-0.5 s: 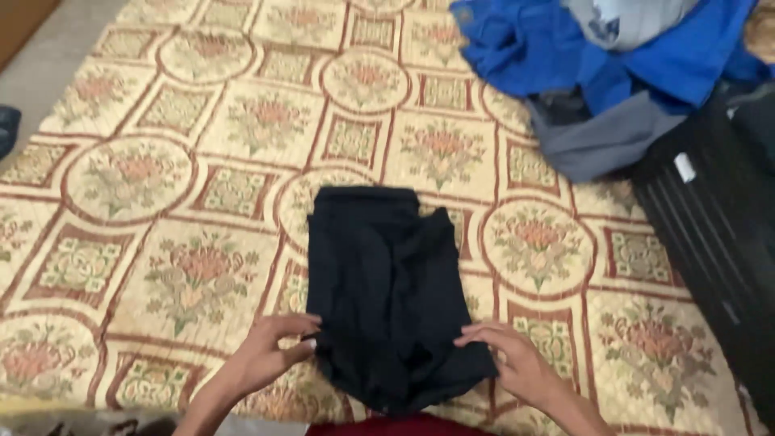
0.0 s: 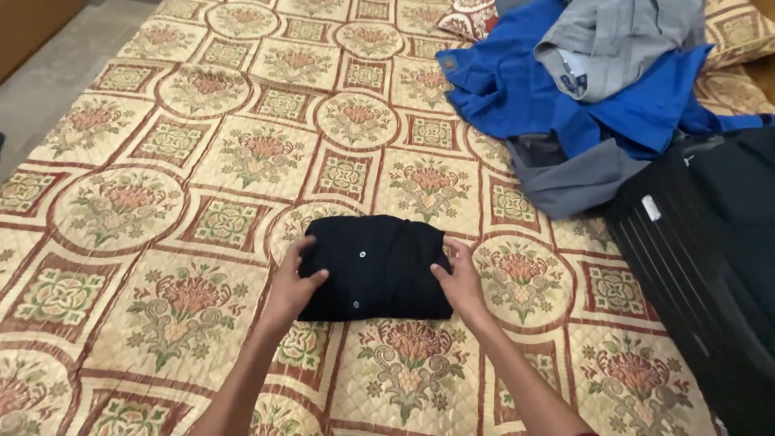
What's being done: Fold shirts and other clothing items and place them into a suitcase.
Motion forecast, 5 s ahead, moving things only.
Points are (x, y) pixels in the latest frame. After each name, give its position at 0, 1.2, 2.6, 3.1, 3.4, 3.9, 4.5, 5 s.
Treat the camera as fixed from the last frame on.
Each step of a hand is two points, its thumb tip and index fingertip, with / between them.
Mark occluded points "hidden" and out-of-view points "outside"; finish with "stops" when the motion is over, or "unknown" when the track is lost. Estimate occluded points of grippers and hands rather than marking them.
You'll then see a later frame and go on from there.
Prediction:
black button-down shirt: (373, 269) (372, 254) (507, 309) (384, 286) (381, 297) (380, 335) (379, 317) (377, 315)
left hand: (325, 267)/(307, 238) (371, 256)/(361, 227) (458, 294)/(443, 269) (316, 301)/(344, 303) (288, 308)/(299, 304) (309, 306)/(290, 295) (313, 286)/(315, 293) (322, 279)/(325, 284)
right hand: (435, 266)/(452, 247) (378, 257)/(391, 228) (568, 318)/(571, 307) (356, 342)/(363, 325) (455, 311)/(477, 297) (469, 314)/(483, 300) (443, 279)/(436, 277) (446, 288)/(440, 286)

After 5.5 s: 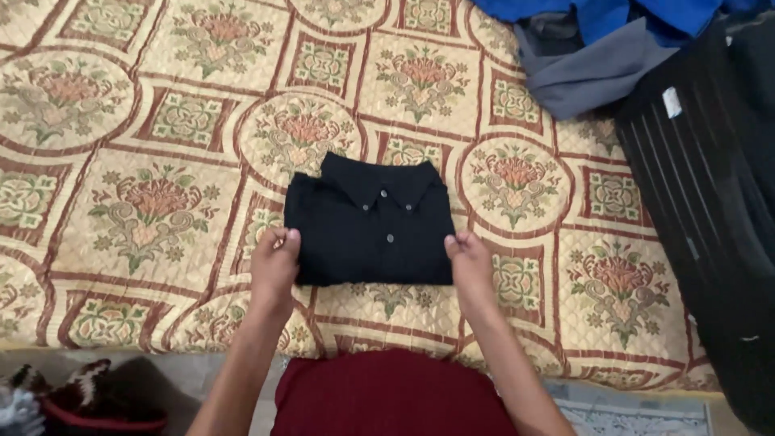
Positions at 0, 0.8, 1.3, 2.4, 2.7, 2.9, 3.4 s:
black button-down shirt: (369, 225) (376, 244) (377, 242) (370, 243) (412, 210) (522, 213) outside
left hand: (295, 231)/(296, 242) (306, 275)/(302, 264) (331, 196)/(326, 194) (314, 221)/(291, 230) (359, 156)/(336, 165) (495, 134)/(461, 138) outside
right hand: (446, 240)/(447, 243) (456, 269)/(459, 260) (444, 198)/(445, 196) (422, 233)/(448, 221) (476, 212)/(497, 213) (588, 236)/(599, 244) outside

